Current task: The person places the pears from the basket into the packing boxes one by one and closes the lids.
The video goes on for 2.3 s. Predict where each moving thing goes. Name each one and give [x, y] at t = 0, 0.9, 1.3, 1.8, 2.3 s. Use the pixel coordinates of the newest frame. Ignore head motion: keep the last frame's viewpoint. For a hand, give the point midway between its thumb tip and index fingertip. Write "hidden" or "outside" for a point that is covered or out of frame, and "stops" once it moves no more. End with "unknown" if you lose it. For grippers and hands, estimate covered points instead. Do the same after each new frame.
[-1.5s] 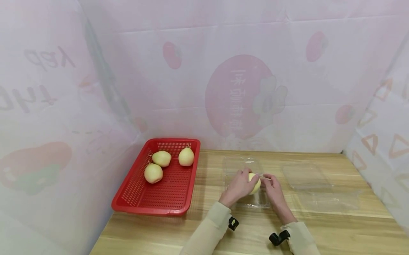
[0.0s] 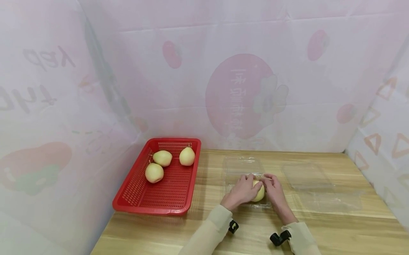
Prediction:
left hand: [252, 180] [244, 165] [242, 163] [232, 153] [222, 143]

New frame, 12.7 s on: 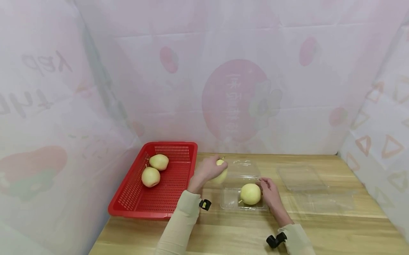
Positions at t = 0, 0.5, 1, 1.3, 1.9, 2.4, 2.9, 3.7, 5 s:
yellow pear: [219, 171] [224, 176] [230, 180] [233, 183] [235, 187] [235, 189] [234, 191] [234, 194] [232, 194]
left hand: [219, 163] [225, 167] [230, 172] [233, 173] [235, 177] [234, 179] [232, 181] [232, 187] [215, 172]

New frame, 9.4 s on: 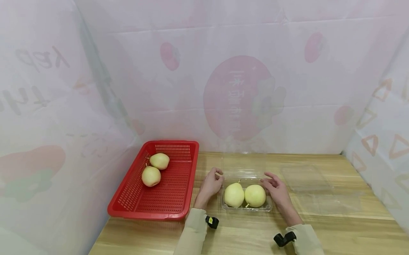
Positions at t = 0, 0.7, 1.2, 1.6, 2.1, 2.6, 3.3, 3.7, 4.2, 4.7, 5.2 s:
clear plastic clamshell box: [245, 183] [246, 186] [246, 191] [246, 192] stops
left hand: [218, 175] [215, 175] [215, 172] [217, 175] [218, 177] [218, 178] [218, 178] [218, 178] [218, 180] [217, 184] [218, 186]
right hand: [258, 176] [260, 176] [263, 176] [263, 176] [262, 178] [261, 179] [260, 181] [262, 184] [262, 192] [263, 197] [263, 198]

